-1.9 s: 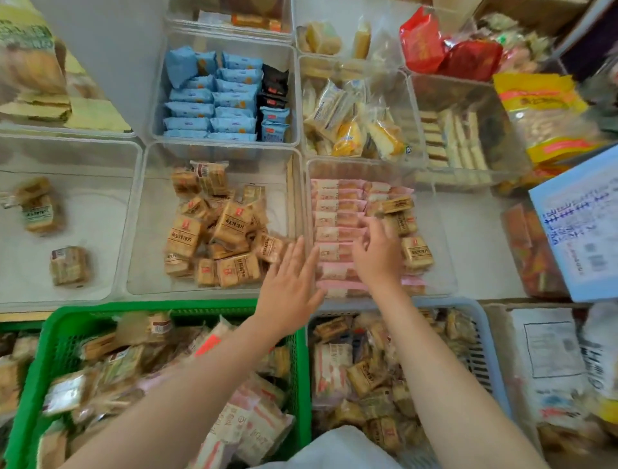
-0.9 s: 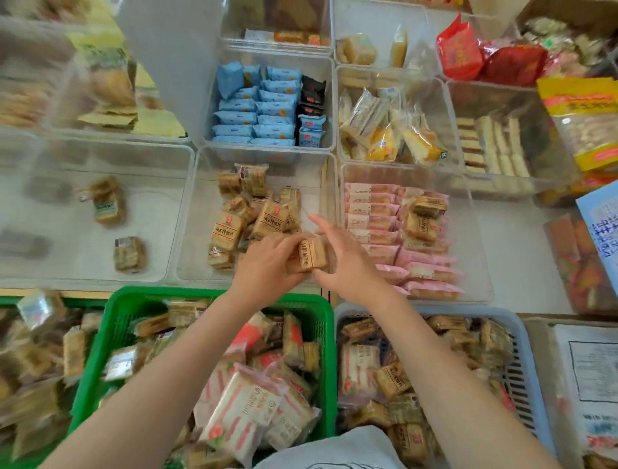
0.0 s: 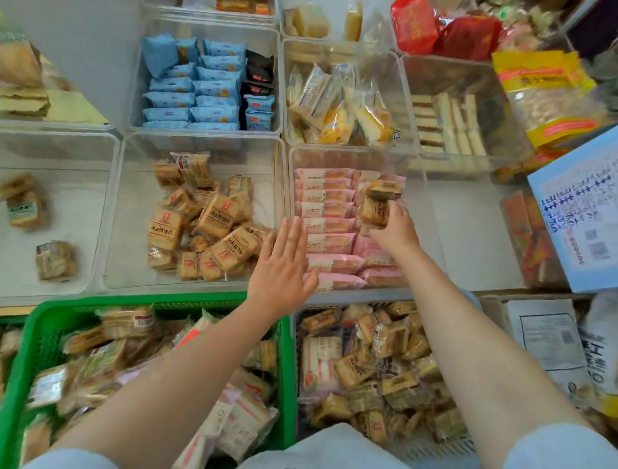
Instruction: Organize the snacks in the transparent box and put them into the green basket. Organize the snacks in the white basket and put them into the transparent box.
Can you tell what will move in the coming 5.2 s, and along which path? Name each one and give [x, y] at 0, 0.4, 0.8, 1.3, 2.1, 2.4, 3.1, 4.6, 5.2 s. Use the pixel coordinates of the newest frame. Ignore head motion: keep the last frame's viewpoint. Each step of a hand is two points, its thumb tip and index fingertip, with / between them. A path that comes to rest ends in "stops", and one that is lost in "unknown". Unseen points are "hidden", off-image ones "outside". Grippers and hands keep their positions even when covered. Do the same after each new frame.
small brown wrapped cake: [374, 212] [376, 215] [283, 243] [233, 199] [226, 215] stops
small brown wrapped cake: [384, 190] [384, 190] [384, 190] [384, 190] [380, 195] [333, 230] [254, 252] [237, 244] [237, 244]
small brown wrapped cake: hidden hidden hidden hidden hidden hidden hidden [340, 355] [248, 338]
left hand: [315, 263]/[302, 224] [314, 263]/[302, 224] [281, 266]/[266, 214] [273, 238]/[255, 207] [318, 260]/[304, 222] [307, 268]/[281, 215] [237, 248]/[236, 247] [295, 397]/[296, 356] [221, 358]/[222, 333]
right hand: [367, 229]/[387, 205] [364, 228]/[387, 213] [288, 253]/[283, 221] [325, 244]/[323, 216] [381, 198]/[388, 196] [337, 212]/[340, 218] [259, 246]/[261, 237] [329, 381]/[350, 353] [241, 340]/[244, 340]

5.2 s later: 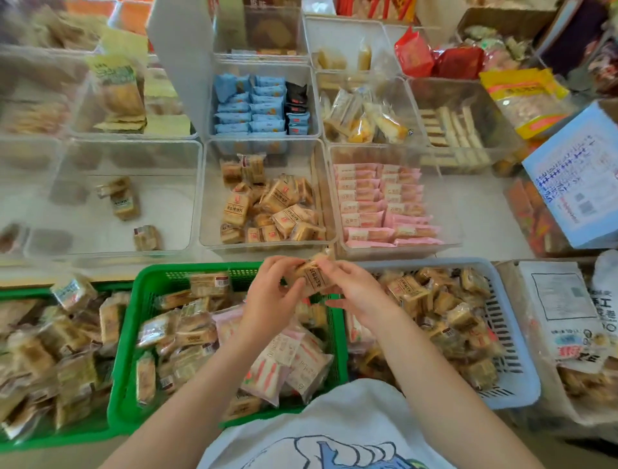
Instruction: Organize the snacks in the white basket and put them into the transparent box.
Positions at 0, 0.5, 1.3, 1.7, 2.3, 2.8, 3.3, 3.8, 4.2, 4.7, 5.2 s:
small brown wrapped cake: [315, 276] [259, 219] [246, 237] stops
small brown wrapped cake: hidden hidden [400, 290] [406, 293] [296, 258] [257, 215] stops
small brown wrapped cake: hidden hidden hidden hidden hidden hidden [395, 292] [375, 288] [287, 199] [283, 208] [283, 208]
left hand: [302, 278]/[302, 260] [262, 228]/[243, 203] [334, 311]/[334, 288] [375, 314]/[369, 283] [305, 272]/[286, 246] [287, 263]/[271, 234] [344, 309]/[333, 281] [372, 306]/[367, 265] [286, 222]/[283, 195] [309, 261]/[297, 229] [336, 283]/[326, 238]
right hand: [320, 258]/[316, 269] [304, 235]/[307, 229] [408, 308]/[409, 278] [410, 302]/[412, 289] [339, 250]/[338, 232] [339, 283]/[336, 273] [401, 299]/[408, 270] [380, 298]/[375, 273] [334, 256]/[340, 220] [353, 278]/[350, 264] [392, 286]/[391, 270]

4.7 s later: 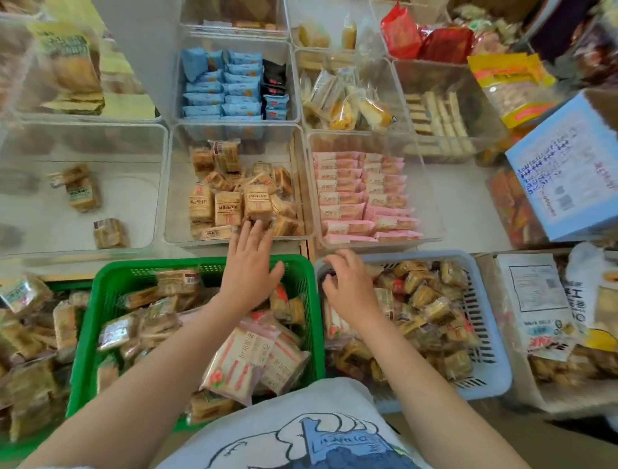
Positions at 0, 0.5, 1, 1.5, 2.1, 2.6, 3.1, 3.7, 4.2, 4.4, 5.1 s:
small brown wrapped cake: hidden hidden hidden hidden [369, 272] [292, 234] [282, 209] stops
pink and white sandwich packet: [335, 322] [335, 322] [335, 322] [335, 322] [335, 322] [335, 322] [335, 322] [338, 310] [391, 231] [365, 184] [344, 185]
left hand: [282, 258]/[270, 223] [312, 280]/[301, 233] [315, 284]/[302, 235] [312, 285]/[301, 235] [317, 284]/[301, 235] [287, 256]/[283, 219] [298, 268]/[298, 236] [320, 311]/[320, 279] [332, 268]/[327, 228] [329, 264]/[321, 223] [373, 316]/[367, 280]
right hand: [329, 275]/[326, 260] [370, 280]/[370, 263] [375, 288]/[367, 283] [378, 293]/[395, 283] [387, 276]/[364, 274] [320, 220]/[306, 235] [346, 292]/[342, 297] [342, 311]/[351, 311] [413, 229]/[407, 232] [385, 209]/[386, 207] [405, 338]/[401, 320]

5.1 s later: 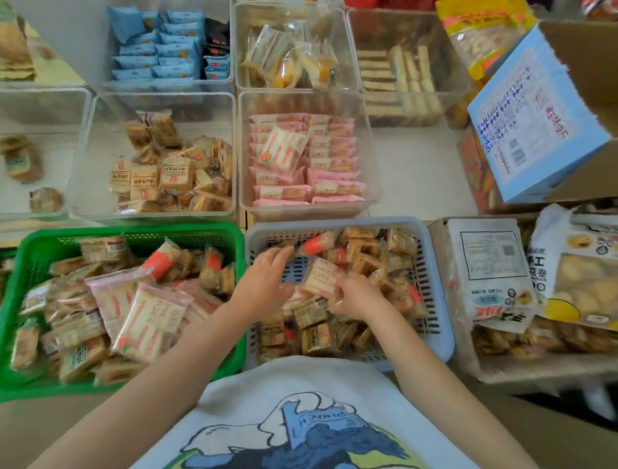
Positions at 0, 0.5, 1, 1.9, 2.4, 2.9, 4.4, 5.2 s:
small brown wrapped cake: hidden [331, 280] [195, 216] [179, 166] [179, 166] [179, 166] hidden hidden
small brown wrapped cake: [272, 332] [272, 332] [272, 332] [270, 323] [242, 261] [138, 189] hidden hidden
left hand: [293, 281]/[290, 244] [320, 294]/[324, 261] [171, 221]/[174, 224] [210, 290]/[219, 286] [221, 264]/[217, 250] [127, 202]/[136, 208] [246, 316]/[253, 296] [243, 307]/[251, 285]
right hand: [334, 305]/[336, 287] [346, 264]/[334, 266] [241, 225]/[243, 193] [274, 333]/[274, 309] [247, 250]/[246, 249] [159, 176]/[167, 175] [295, 318]/[301, 296] [291, 317]/[306, 300]

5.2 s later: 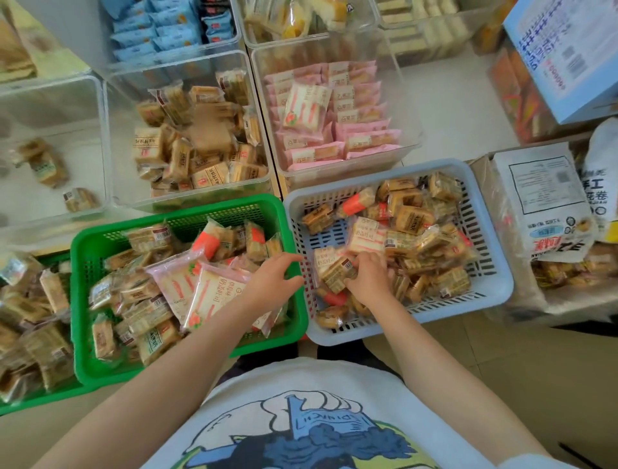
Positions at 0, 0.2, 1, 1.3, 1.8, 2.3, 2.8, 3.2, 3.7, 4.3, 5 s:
small brown wrapped cake: [338, 273] [334, 279] [214, 155] [182, 166] [189, 162] stops
small brown wrapped cake: hidden hidden [358, 295] [358, 295] [358, 295] [358, 300] [286, 219] [199, 139] [220, 154] stops
small brown wrapped cake: hidden hidden hidden hidden hidden [330, 318] [330, 318] [330, 318] [330, 318] [329, 296] [246, 177]
left hand: [301, 274]/[302, 252] [300, 273]/[301, 252] [214, 166]/[212, 176] [188, 163]/[166, 157] [280, 240]/[284, 231] [306, 273]/[302, 251] [293, 237]/[276, 199] [204, 164]/[191, 131] [268, 243]/[272, 224] [292, 279]/[297, 261] [250, 189]/[229, 155]
right hand: [344, 279]/[355, 260] [333, 285]/[343, 255] [286, 142]/[277, 161] [259, 181]/[263, 171] [317, 208]/[315, 214] [353, 283]/[356, 277] [282, 195]/[284, 192] [269, 189]/[269, 181] [308, 246]/[305, 248] [330, 313]/[327, 304] [269, 167]/[271, 165]

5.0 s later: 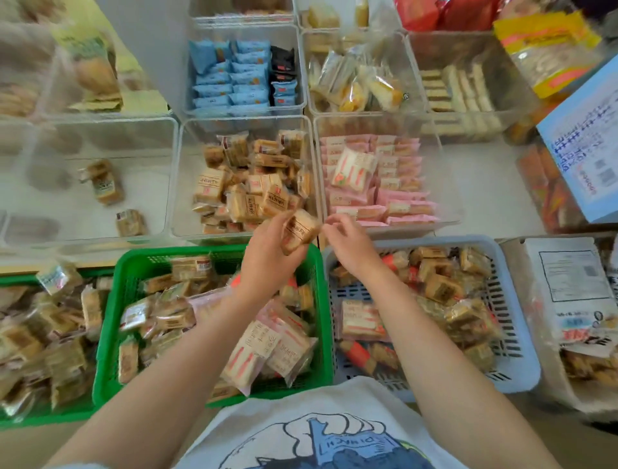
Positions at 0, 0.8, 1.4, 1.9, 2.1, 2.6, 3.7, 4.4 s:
small brown wrapped cake: [300, 230] [302, 209] stops
pink and white sandwich packet: [395, 301] [395, 301] [386, 316] [386, 292] [400, 247] [403, 187] [408, 190] [408, 190]
pink and white sandwich packet: [363, 319] [363, 319] [363, 319] [363, 319] [363, 319] [363, 319] [380, 291] [363, 191]
left hand: [305, 242]/[291, 209] [344, 289]/[336, 258] [350, 316]/[329, 274] [348, 290]/[329, 262] [339, 238]/[322, 211] [345, 259]/[343, 216] [350, 262]/[341, 222] [352, 251]/[341, 224]
right hand: [325, 225]/[324, 222] [404, 277]/[401, 269] [390, 315]/[390, 299] [380, 288]/[391, 288] [399, 231]/[391, 233] [402, 207]/[400, 202] [381, 297]/[387, 284] [398, 210]/[395, 202]

